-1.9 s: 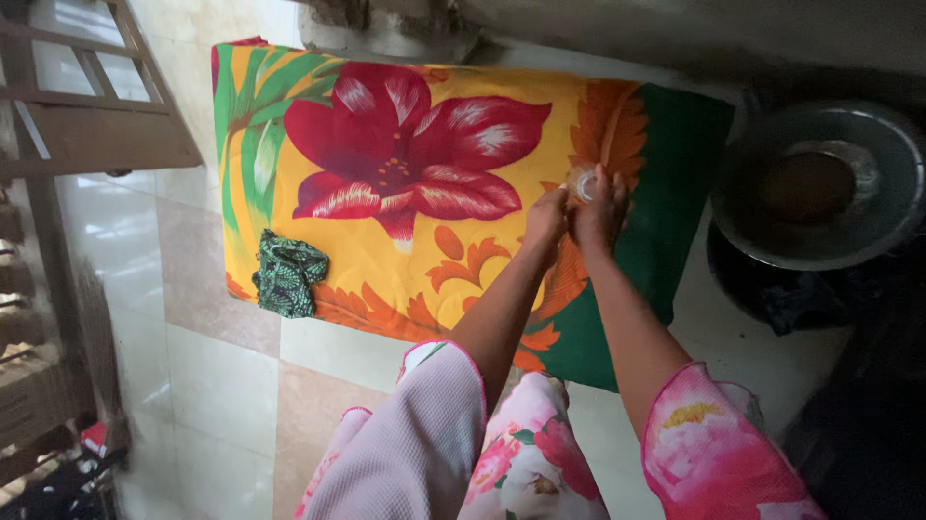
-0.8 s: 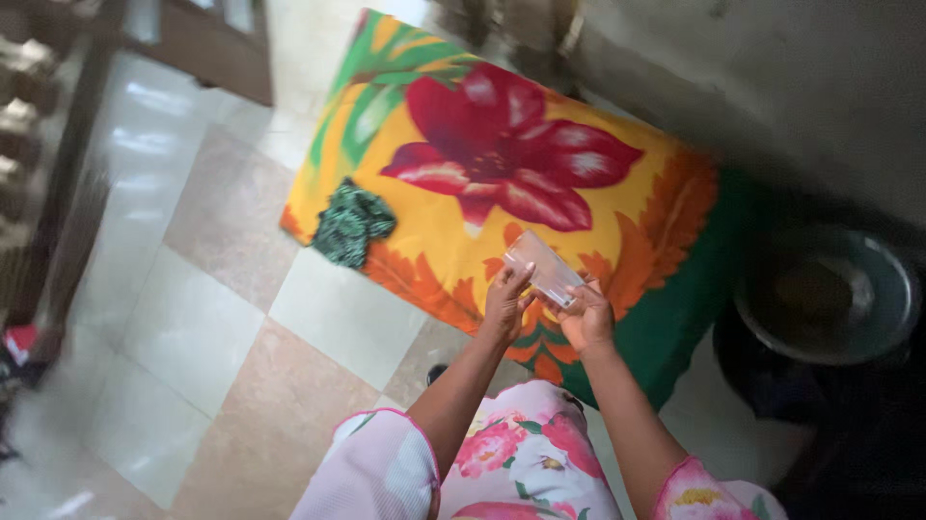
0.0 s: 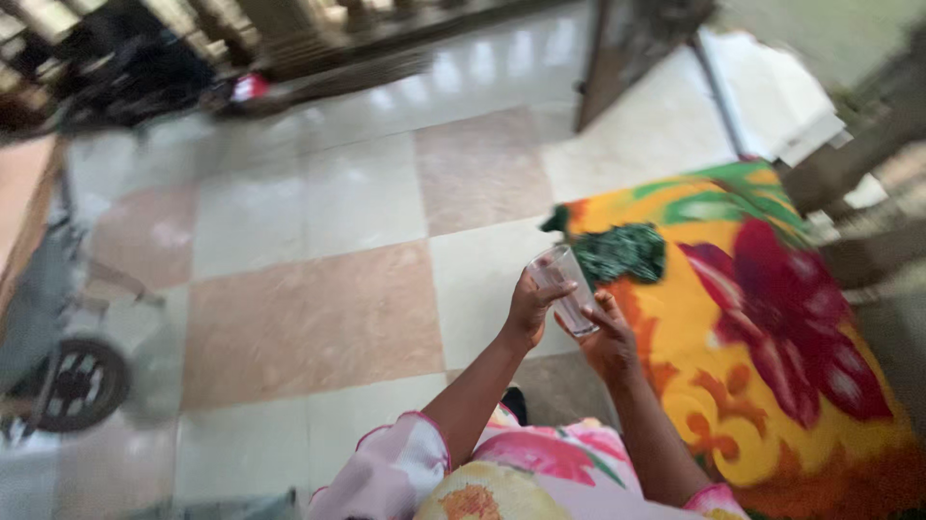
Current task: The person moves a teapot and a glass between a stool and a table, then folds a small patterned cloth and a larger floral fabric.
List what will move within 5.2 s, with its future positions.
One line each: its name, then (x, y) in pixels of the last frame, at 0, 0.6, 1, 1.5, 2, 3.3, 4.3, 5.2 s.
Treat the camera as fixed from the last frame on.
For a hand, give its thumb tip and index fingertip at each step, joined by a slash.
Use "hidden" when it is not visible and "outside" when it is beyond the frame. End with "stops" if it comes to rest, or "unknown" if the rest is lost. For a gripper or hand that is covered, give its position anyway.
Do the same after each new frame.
clear drinking glass: (566, 290) (395, 243) (336, 178) (259, 159) (146, 172) outside outside outside
left hand: (572, 287)/(559, 258) (396, 241)/(374, 217) (340, 175)/(315, 161) (262, 152)/(236, 154) (137, 166)/(121, 171) outside outside outside
right hand: (588, 311)/(600, 297) (406, 256)/(403, 225) (347, 199)/(335, 168) (269, 170)/(254, 154) (158, 182)/(144, 170) outside outside outside

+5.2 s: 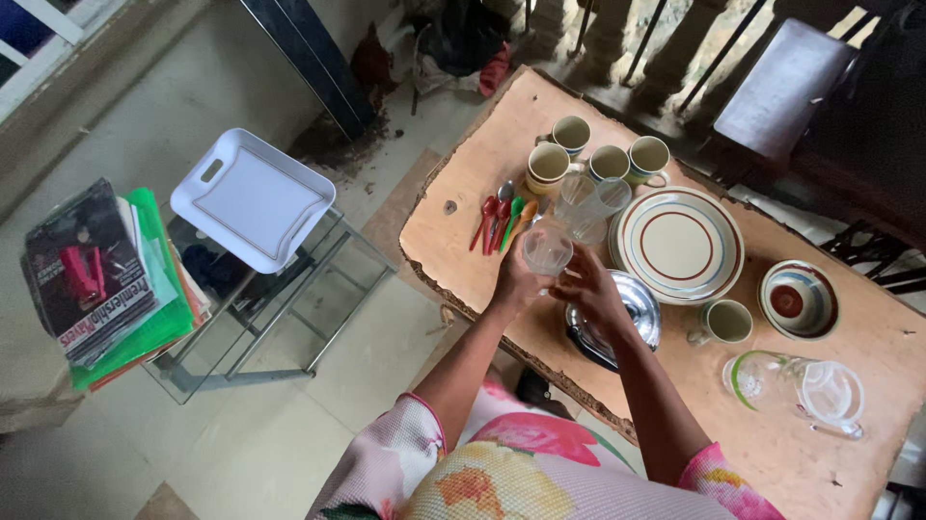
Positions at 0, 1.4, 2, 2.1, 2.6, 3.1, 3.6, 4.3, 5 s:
clear drinking glass: (547, 250) (548, 238) (542, 239) (542, 240) (545, 240) (546, 245) (548, 237) (548, 229) (547, 221)
left hand: (559, 278)/(543, 232) (545, 230)/(548, 196) (538, 223)/(543, 193) (539, 222)/(543, 192) (546, 223)/(550, 191) (543, 230)/(550, 198) (532, 219)/(539, 185) (577, 192)/(583, 182) (522, 230)/(527, 214)
right hand: (553, 292)/(566, 243) (556, 242)/(567, 212) (547, 238)/(564, 211) (546, 239)/(567, 212) (544, 240)/(573, 215) (545, 242)/(571, 217) (557, 232)/(578, 203) (590, 213)/(601, 188) (530, 251)/(531, 213)

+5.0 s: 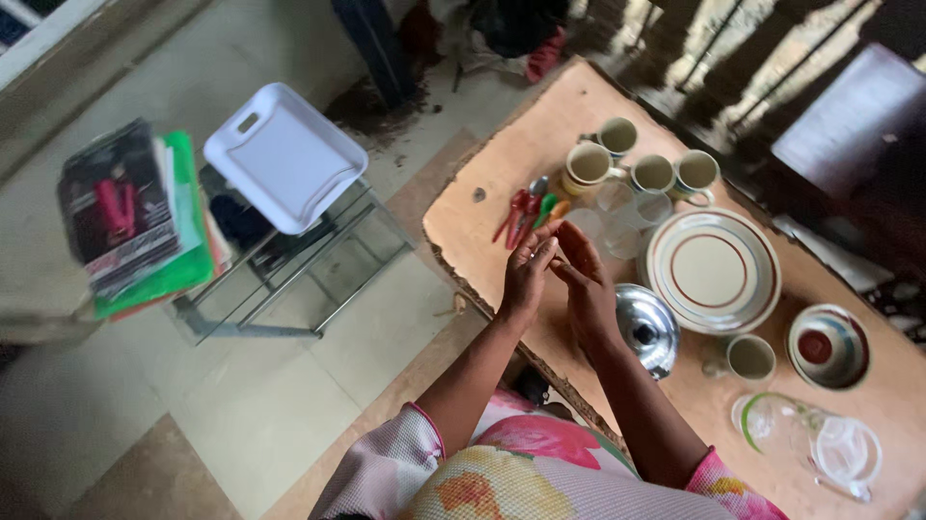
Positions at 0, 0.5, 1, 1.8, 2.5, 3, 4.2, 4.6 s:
left hand: (552, 241)/(560, 224) (433, 297)/(439, 277) (287, 436)/(288, 412) outside/(120, 514) outside outside outside outside
right hand: (558, 265)/(565, 224) (448, 318)/(442, 280) (313, 444)/(297, 411) outside/(115, 519) outside outside outside outside

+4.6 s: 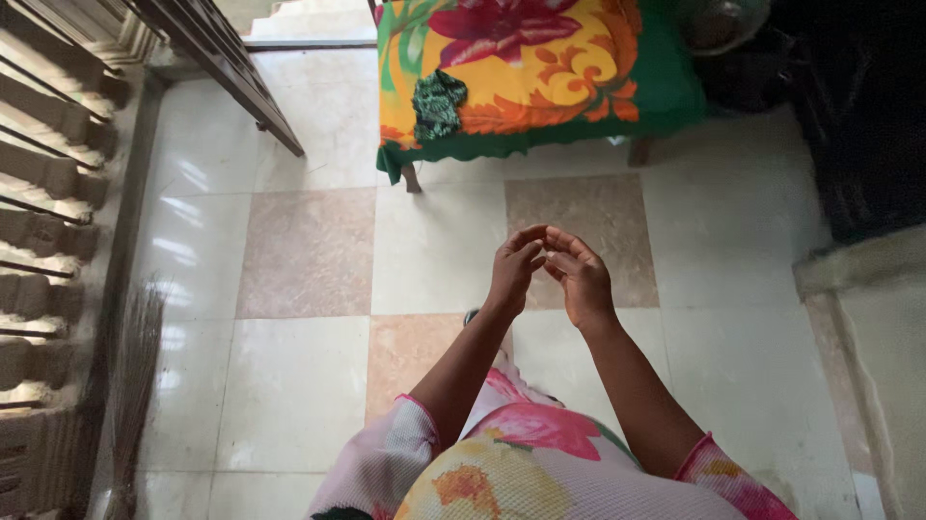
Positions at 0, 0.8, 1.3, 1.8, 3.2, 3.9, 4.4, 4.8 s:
small green patterned cloth: (437, 104) (437, 104) (437, 104) (437, 104) (435, 103) (391, 82) (384, 63) (389, 91)
left hand: (537, 243)/(544, 228) (445, 109)/(449, 99) (386, 84)/(389, 78) (395, 58)/(398, 55) (423, 84)/(424, 87) (390, 68)/(387, 70) (374, 67)/(370, 59) (377, 78)/(377, 82)
right hand: (555, 251)/(548, 230) (454, 96)/(447, 88) (407, 71)/(400, 70) (407, 39)/(402, 42) (436, 99)/(439, 90) (399, 60)/(401, 56) (370, 32)/(373, 35) outside

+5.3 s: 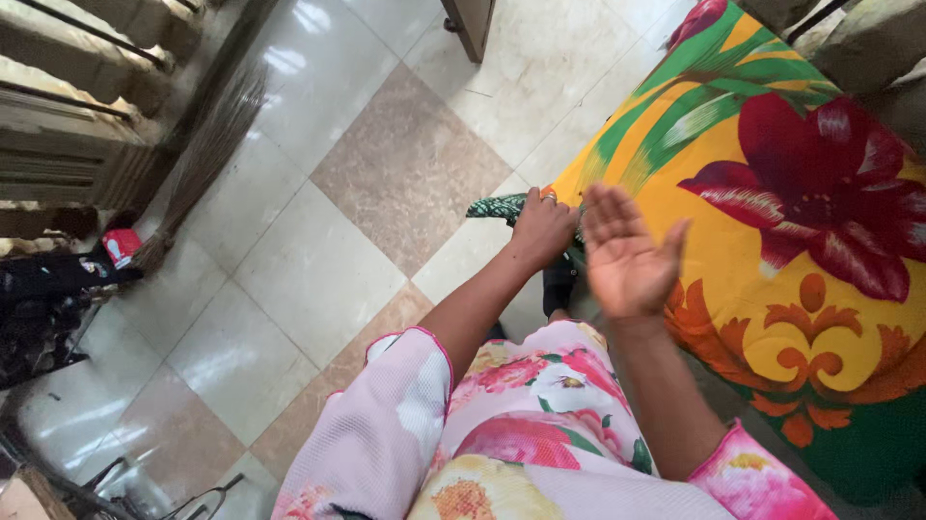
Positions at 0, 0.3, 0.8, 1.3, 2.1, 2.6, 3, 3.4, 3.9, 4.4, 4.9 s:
small green patterned cloth: (518, 212) (575, 209) (507, 186) (327, 254) (174, 390) (79, 425) (44, 464) (28, 491) outside outside outside
left hand: (568, 223)/(565, 223) (564, 215)/(569, 206) (508, 212)/(499, 183) (279, 259)/(299, 244) (97, 453)/(121, 416) (23, 482)/(29, 469) outside outside outside outside outside
right hand: (685, 220)/(612, 192) (696, 192)/(643, 177) (528, 180)/(508, 172) (302, 288)/(295, 246) (147, 408)/(138, 402) (15, 431)/(22, 444) outside outside outside outside outside

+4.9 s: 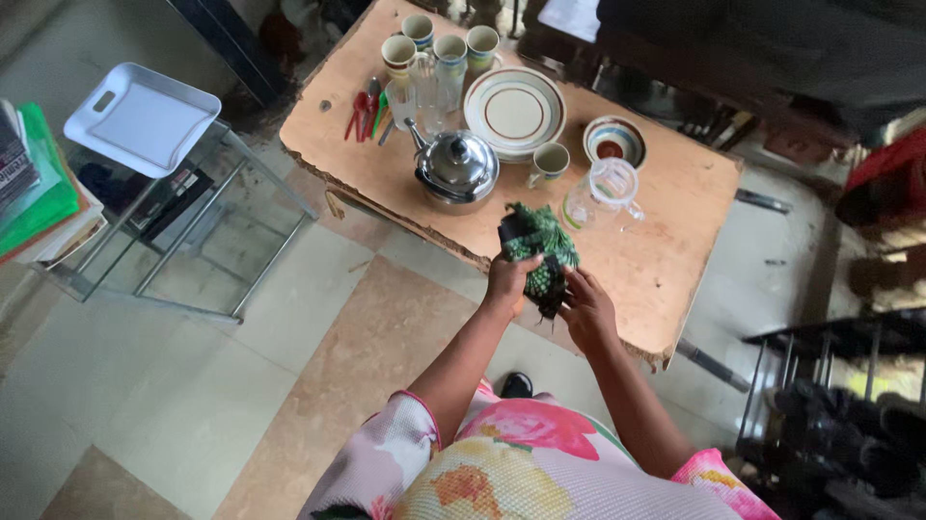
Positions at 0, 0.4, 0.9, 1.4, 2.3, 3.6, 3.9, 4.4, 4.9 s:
small green patterned cloth: (540, 254) (549, 240) (542, 192) (508, 141) (519, 110) (519, 110) (519, 110) hidden hidden
left hand: (539, 258)/(536, 245) (548, 241)/(548, 231) (524, 173)/(521, 165) (487, 123)/(483, 118) (489, 104)/(496, 103) (399, 236)/(406, 222) (289, 318)/(293, 301) (105, 503)/(112, 477) outside
right hand: (573, 271)/(567, 265) (570, 248)/(569, 237) (566, 189)/(561, 183) (530, 136)/(534, 132) (521, 112)/(525, 106) (435, 228)/(422, 215) (326, 296)/(310, 286) (141, 464)/(125, 462) outside

